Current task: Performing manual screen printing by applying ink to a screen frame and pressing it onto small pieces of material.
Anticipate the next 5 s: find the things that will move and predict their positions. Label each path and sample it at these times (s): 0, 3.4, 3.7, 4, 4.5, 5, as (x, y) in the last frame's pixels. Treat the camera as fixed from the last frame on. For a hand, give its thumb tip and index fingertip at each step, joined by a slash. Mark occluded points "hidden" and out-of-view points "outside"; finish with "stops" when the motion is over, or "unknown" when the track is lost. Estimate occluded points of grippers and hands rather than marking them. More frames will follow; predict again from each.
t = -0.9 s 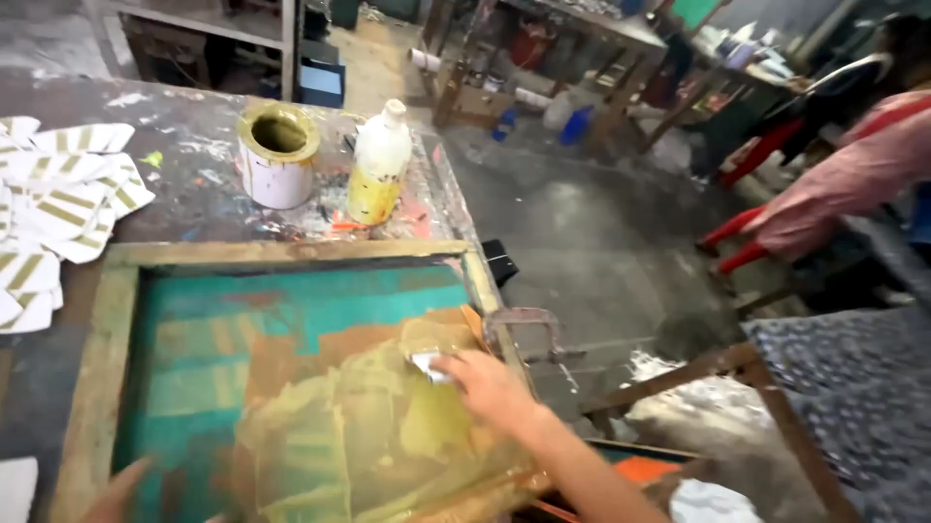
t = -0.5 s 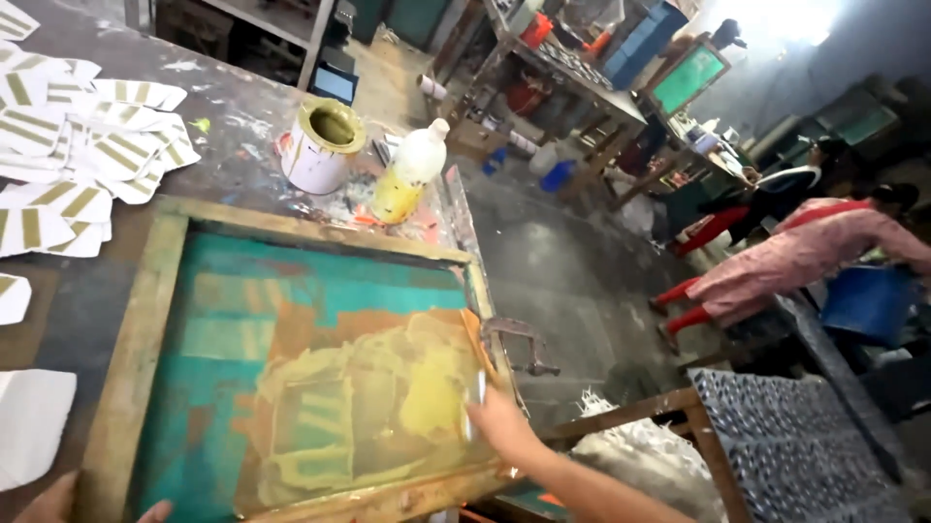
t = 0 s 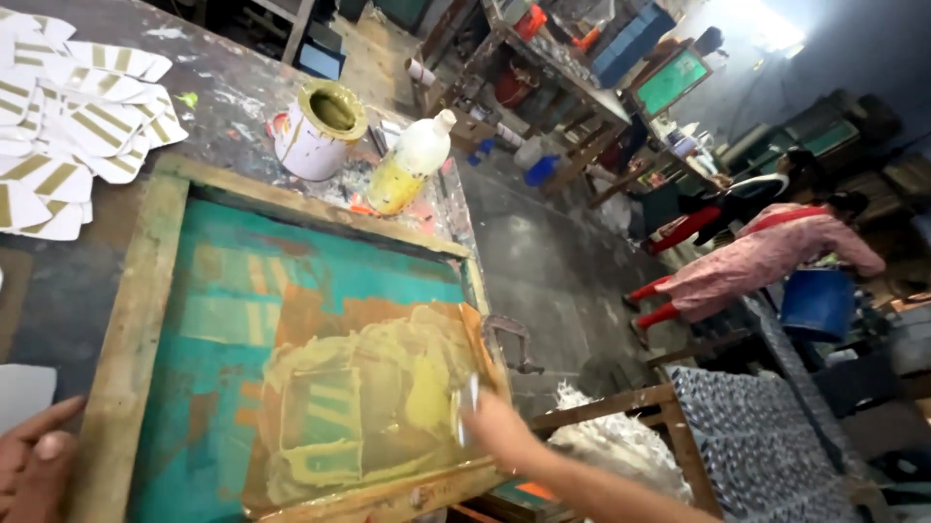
wooden screen-printing frame with green mesh: (305, 356) hidden (322, 360) (314, 364) (325, 358) (325, 357)
small white and gray squeegee: (465, 410) (444, 427) (444, 441) (444, 461) (437, 358) (429, 442)
right hand: (463, 406)/(467, 398) (477, 440)/(460, 410) (481, 441)/(463, 418) (476, 464)/(460, 441) (445, 371)/(446, 354) (465, 461)/(429, 439)

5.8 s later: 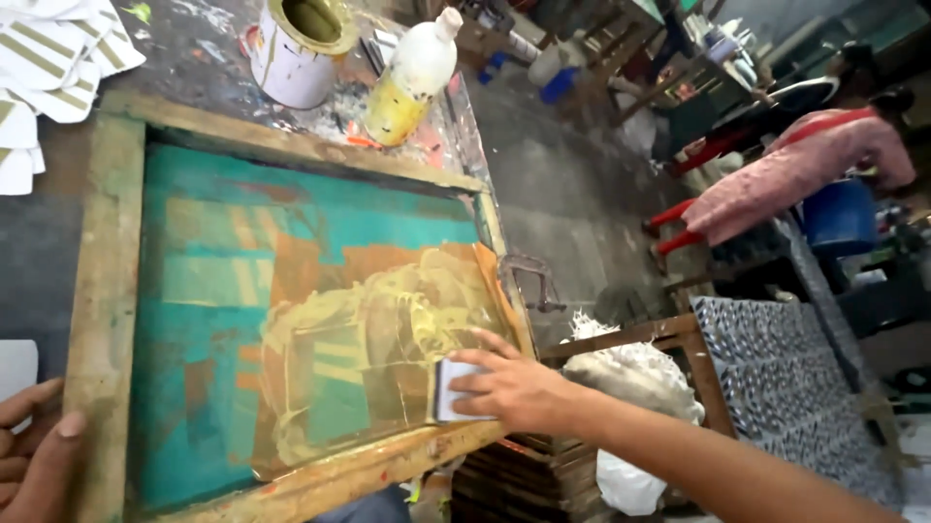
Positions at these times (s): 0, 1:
small white and gray squeegee: (461, 391) (460, 358)
left hand: (75, 423)/(56, 402) (77, 400)/(54, 379)
right hand: (492, 409)/(451, 408) (447, 356)/(462, 352)

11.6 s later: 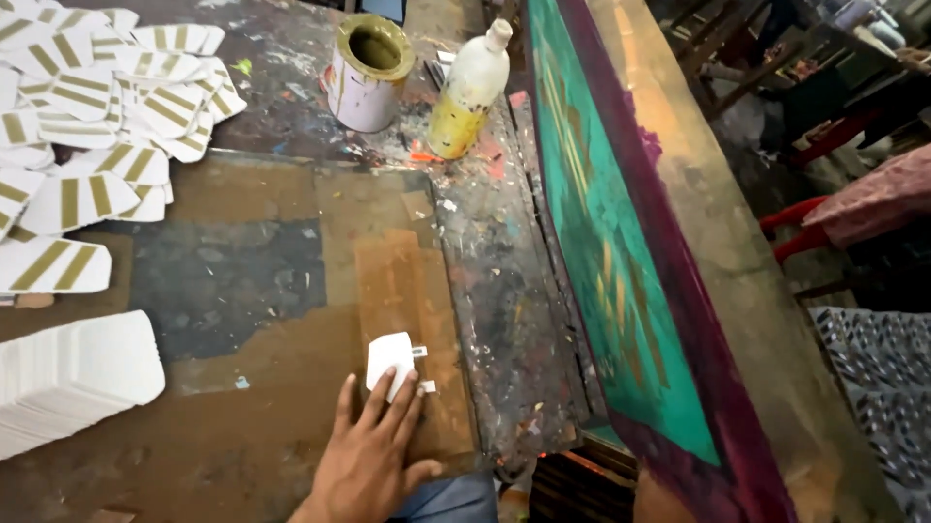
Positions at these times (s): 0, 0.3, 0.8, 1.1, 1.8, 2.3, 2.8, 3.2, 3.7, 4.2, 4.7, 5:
wooden screen-printing frame with green mesh: hidden (614, 246) (384, 321) (368, 305) (348, 311) (351, 316) (359, 320) (375, 319) (391, 322) (381, 307) (390, 322) (382, 317)
small white and gray squeegee: hidden hidden (503, 308) (550, 359) (521, 362) (482, 315) (424, 313) (394, 448) (415, 438) (398, 439) (404, 450) (427, 447)
left hand: (437, 461)/(414, 383) (418, 447)/(394, 361) (152, 396)/(169, 372) (165, 396)/(167, 374) (191, 406)/(169, 380) (203, 411)/(172, 385) (205, 420)/(171, 394) (199, 416)/(167, 391) (245, 432)/(179, 394) (242, 424)/(179, 392) (240, 432)/(182, 397) (211, 453)/(164, 401)

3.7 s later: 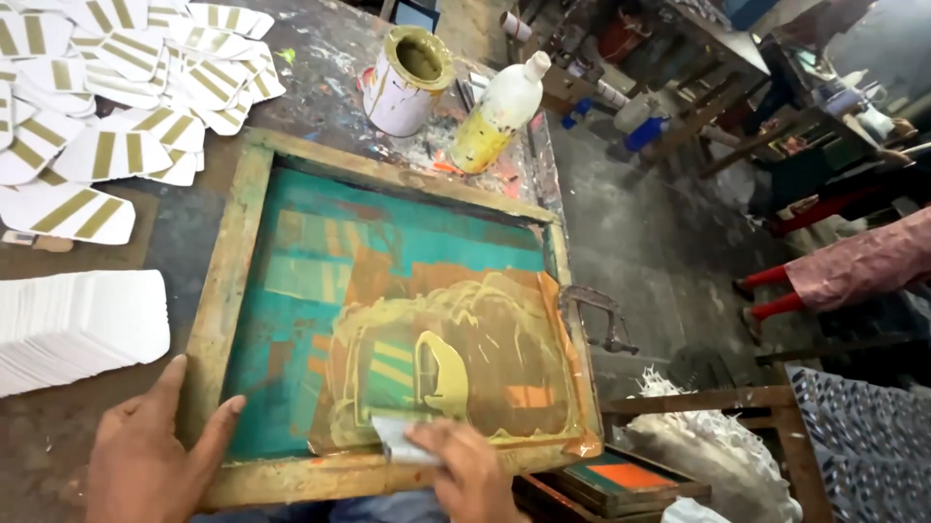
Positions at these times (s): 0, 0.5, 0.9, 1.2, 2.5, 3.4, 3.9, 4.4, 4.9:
wooden screen-printing frame with green mesh: (396, 323) (391, 310) (394, 321) (394, 314) hidden hidden hidden (564, 312) (373, 320)
small white and gray squeegee: (406, 440) (387, 439) (393, 451) (417, 451) hidden hidden hidden hidden (499, 380)
small white fabric piece: hidden hidden hidden hidden (395, 353) (396, 351) (395, 352) (413, 361) hidden
left hand: (237, 411)/(176, 363) (235, 402)/(178, 361) (232, 410)/(177, 367) (213, 427)/(172, 369) (393, 410)/(407, 384) (391, 409)/(410, 381) (391, 411)/(409, 380) (384, 379)/(383, 334) (194, 396)/(157, 355)
right hand: (438, 468)/(414, 433) (420, 473)/(392, 442) (412, 491)/(396, 453) (444, 481)/(436, 449) unknown

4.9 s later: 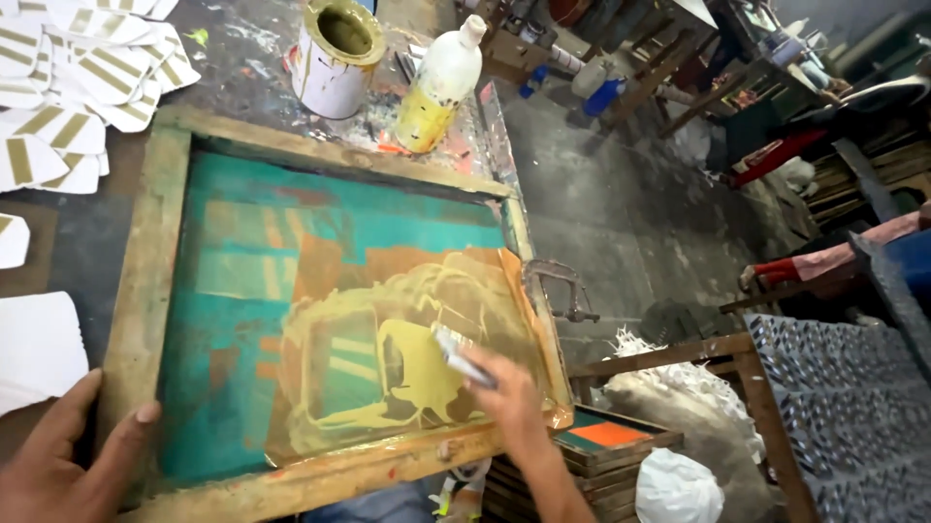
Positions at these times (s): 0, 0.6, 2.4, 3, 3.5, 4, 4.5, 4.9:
wooden screen-printing frame with green mesh: (337, 317) (346, 315) hidden (353, 322) (350, 283) stops
small white and gray squeegee: (464, 357) (346, 344) hidden (482, 373) (507, 260) (531, 231) (569, 188) (587, 293)
white can of olive-gold ink: (337, 60) (337, 60) (337, 60) (337, 60) (337, 60) (378, 25) (466, 147) (509, 228)
left hand: (148, 414)/(107, 378) (186, 425)/(111, 381) (171, 285)/(114, 250) (157, 395)/(128, 365) (349, 170)/(273, 90) (384, 64)/outside (442, 181)/(497, 66) (479, 277)/(536, 161)
right hand: (474, 387)/(465, 352) (376, 378)/(346, 350) unknown

